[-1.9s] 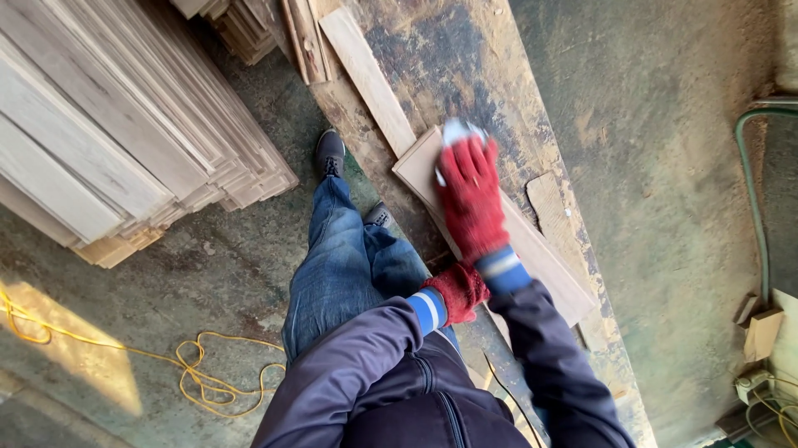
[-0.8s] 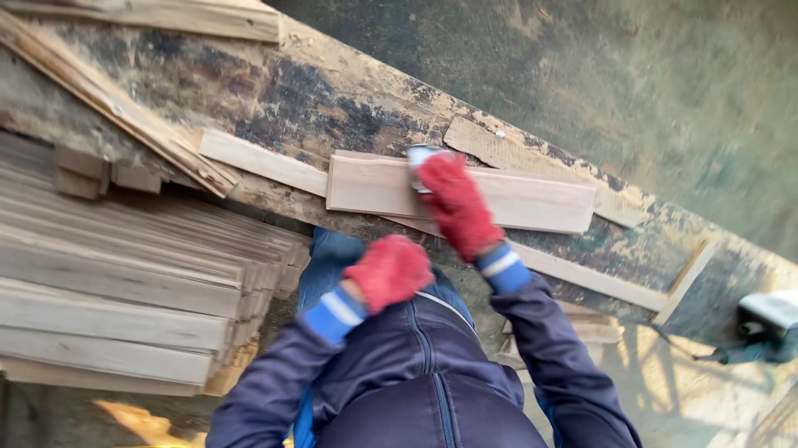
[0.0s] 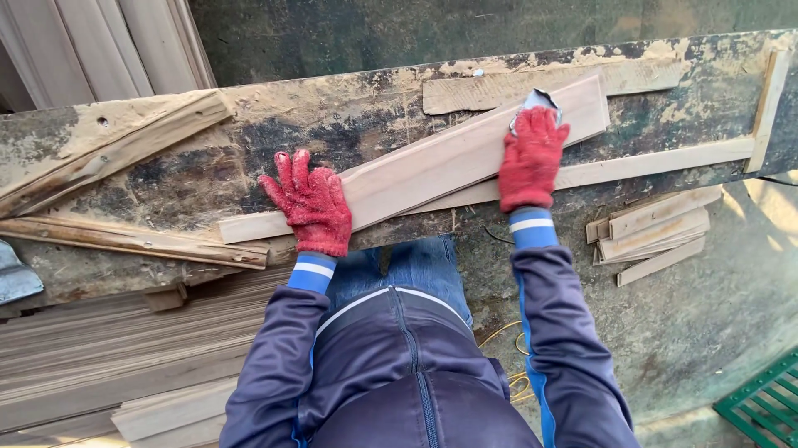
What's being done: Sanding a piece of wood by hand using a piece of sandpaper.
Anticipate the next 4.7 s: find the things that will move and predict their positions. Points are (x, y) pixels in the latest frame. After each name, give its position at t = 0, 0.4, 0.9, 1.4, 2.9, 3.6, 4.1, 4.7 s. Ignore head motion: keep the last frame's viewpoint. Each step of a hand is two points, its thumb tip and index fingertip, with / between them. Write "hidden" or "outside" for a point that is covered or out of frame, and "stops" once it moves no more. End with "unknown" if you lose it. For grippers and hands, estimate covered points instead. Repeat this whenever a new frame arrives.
wide pale wooden board: (455, 159) (454, 151) (453, 154) (453, 161) (464, 159) (466, 153) stops
gray-blue sandpaper piece: (536, 109) (496, 161) (469, 178) (469, 172) (505, 171) (528, 153) (492, 154) (547, 150)
left hand: (335, 177)/(326, 174) (334, 176)/(324, 176) (336, 177)/(324, 173) (334, 178)/(321, 172) (351, 167)/(323, 132) (355, 169)/(345, 139) stops
right hand: (497, 138)/(508, 115) (478, 195)/(472, 168) (459, 208)/(444, 192) (459, 203)/(448, 186) (493, 186)/(486, 170) (521, 176)/(520, 155) (488, 184)/(497, 147) (526, 168)/(530, 147)

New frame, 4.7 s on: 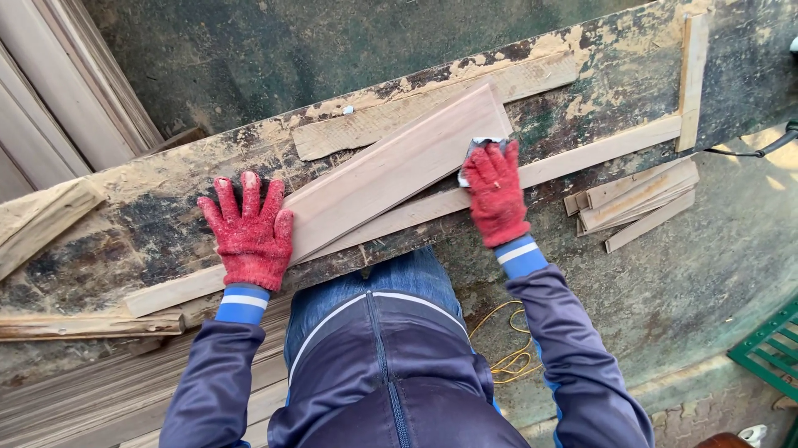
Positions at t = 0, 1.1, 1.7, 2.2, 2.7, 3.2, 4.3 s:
wide pale wooden board: (393, 177) (391, 173) (394, 176) (392, 175) (400, 155) (403, 149) (404, 146)
gray-blue sandpaper piece: (481, 156) (485, 90) (484, 114) (434, 157) (384, 171) (415, 154) (421, 141)
left hand: (290, 211)/(279, 183) (291, 210)/(264, 176) (289, 208)/(262, 173) (292, 206)/(273, 174) (295, 200)/(282, 167) (296, 197)/(283, 161) (300, 195)/(287, 160)
right hand: (465, 178)/(461, 157) (444, 122)/(454, 98) (454, 147)/(469, 118) (419, 185)/(425, 160) (377, 186)/(392, 157) (399, 168)/(419, 141) (395, 160)/(419, 138)

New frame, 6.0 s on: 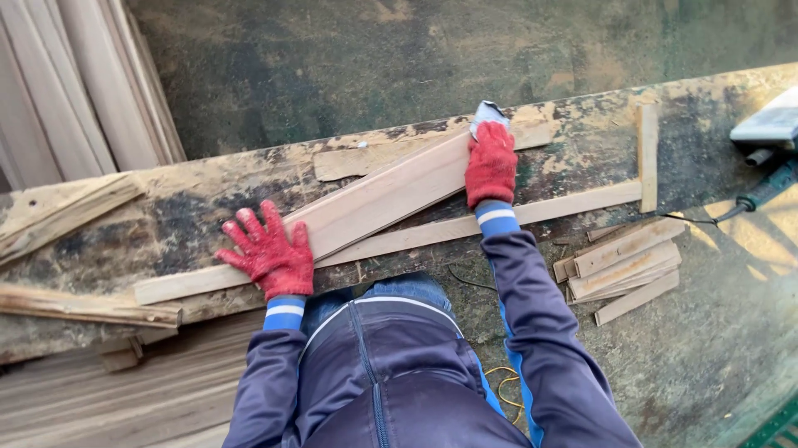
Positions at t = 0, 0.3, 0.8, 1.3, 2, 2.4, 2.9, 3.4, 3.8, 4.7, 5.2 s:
wide pale wooden board: (393, 193) (392, 196) (397, 197) (390, 198) (411, 197) (416, 196) (403, 212) (375, 204) (376, 196) stops
gray-blue sandpaper piece: (489, 119) (394, 202) (476, 182) (478, 182) (341, 244) (304, 259) (418, 200) (455, 141) (315, 189) (437, 195) (466, 182)
left hand: (305, 225)/(266, 205) (305, 221)/(268, 200) (304, 222)/(270, 200) (302, 224)/(275, 201) (291, 232)/(299, 209) (285, 242)/(293, 216) (281, 245)/(291, 223) (302, 245)/(273, 201) stops
right hand: (468, 144)/(476, 125) (403, 216)/(397, 201) (472, 203)/(458, 193) (474, 201)/(465, 195) (359, 266)/(339, 259) (322, 282)/(298, 272) (408, 221)/(405, 203) (431, 163)/(441, 153) (324, 217)/(319, 198) (458, 216)/(457, 196) (459, 203)/(449, 175)

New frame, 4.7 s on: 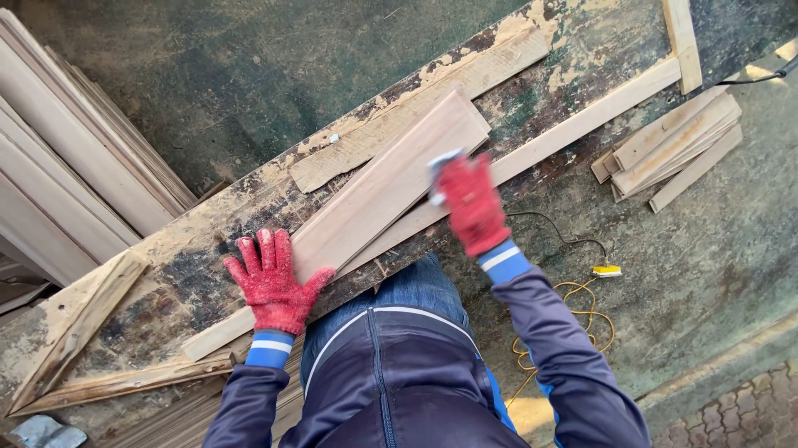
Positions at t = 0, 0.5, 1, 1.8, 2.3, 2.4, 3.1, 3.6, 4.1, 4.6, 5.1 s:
wide pale wooden board: (384, 189) (383, 188) (380, 184) (384, 193) (384, 197) (393, 193) (381, 216) (355, 233) (345, 237) (335, 243) (334, 250)
gray-blue sandpaper piece: (445, 172) (474, 145) (434, 163) (442, 110) (434, 120) (463, 106) (376, 171) (385, 185) (362, 180) (333, 187) (414, 135)
left hand: (336, 272)/(284, 232) (333, 269)/(283, 231) (332, 268)/(282, 230) (333, 275)/(285, 237) (303, 281)/(247, 261) (262, 289)/(224, 286) (283, 318)/(261, 294) (270, 350)/(245, 309) (267, 355)/(242, 313) (236, 355)/(221, 313) (224, 358)/(207, 314)
right hand: (474, 187)/(467, 166) (474, 169)/(452, 144) (435, 180)/(416, 164) (427, 137)/(423, 114) (423, 150)/(420, 131) (448, 139)/(451, 117) (374, 198)/(371, 182) (377, 214)/(375, 191) (366, 190)/(360, 191) (345, 204)/(339, 200) (410, 157)/(407, 156)

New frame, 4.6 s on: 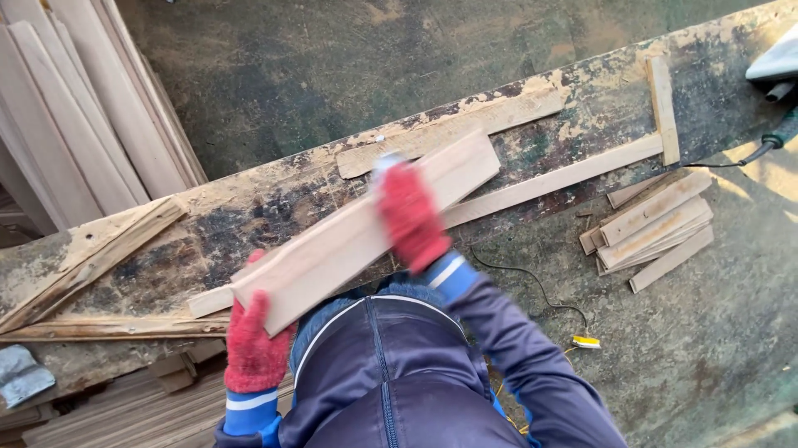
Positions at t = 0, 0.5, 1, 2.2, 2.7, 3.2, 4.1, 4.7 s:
wide pale wooden board: (368, 230) (367, 234) (377, 225) (415, 212) (413, 205) (406, 201) (375, 223) (378, 225)
gray-blue sandpaper piece: (388, 171) (463, 144) (455, 172) (249, 267) (259, 271) (267, 241) (432, 153) (515, 146)
left hand: (269, 301)/(260, 262) (261, 297)/(250, 257) (272, 286)/(269, 252) (235, 266)/(286, 231) (220, 263)/(286, 221) (236, 257)/(280, 226) (274, 277)/(272, 262) (283, 295)/(276, 271)
right hand: (394, 188)/(390, 182) (456, 163)/(454, 161) (439, 207)/(443, 185) (297, 350)/(271, 283) (303, 350)/(277, 300) (301, 319)/(278, 266) (405, 209)/(417, 167) (396, 254)/(397, 210)

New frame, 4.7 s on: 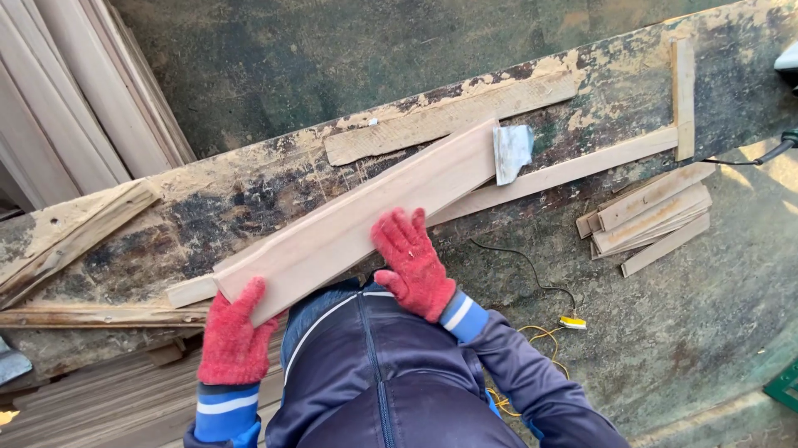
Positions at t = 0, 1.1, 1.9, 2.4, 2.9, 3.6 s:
wide pale wooden board: (364, 221) (396, 207) (370, 212) (374, 217) (362, 236) (381, 241)
gray-blue sandpaper piece: (512, 153) (343, 260) (490, 139) (478, 108) (458, 129) (441, 184)
left hand: (261, 302)/(253, 275) (267, 278)/(262, 274) (288, 277)/(274, 264) (299, 304)/(285, 280) (290, 340)/(261, 299) (307, 339)/(283, 296)
right hand: (380, 263)/(382, 218) (358, 285)/(334, 268) (462, 165)/(468, 149) (458, 134)/(462, 121) (451, 135)/(452, 131) (438, 182)/(429, 179)

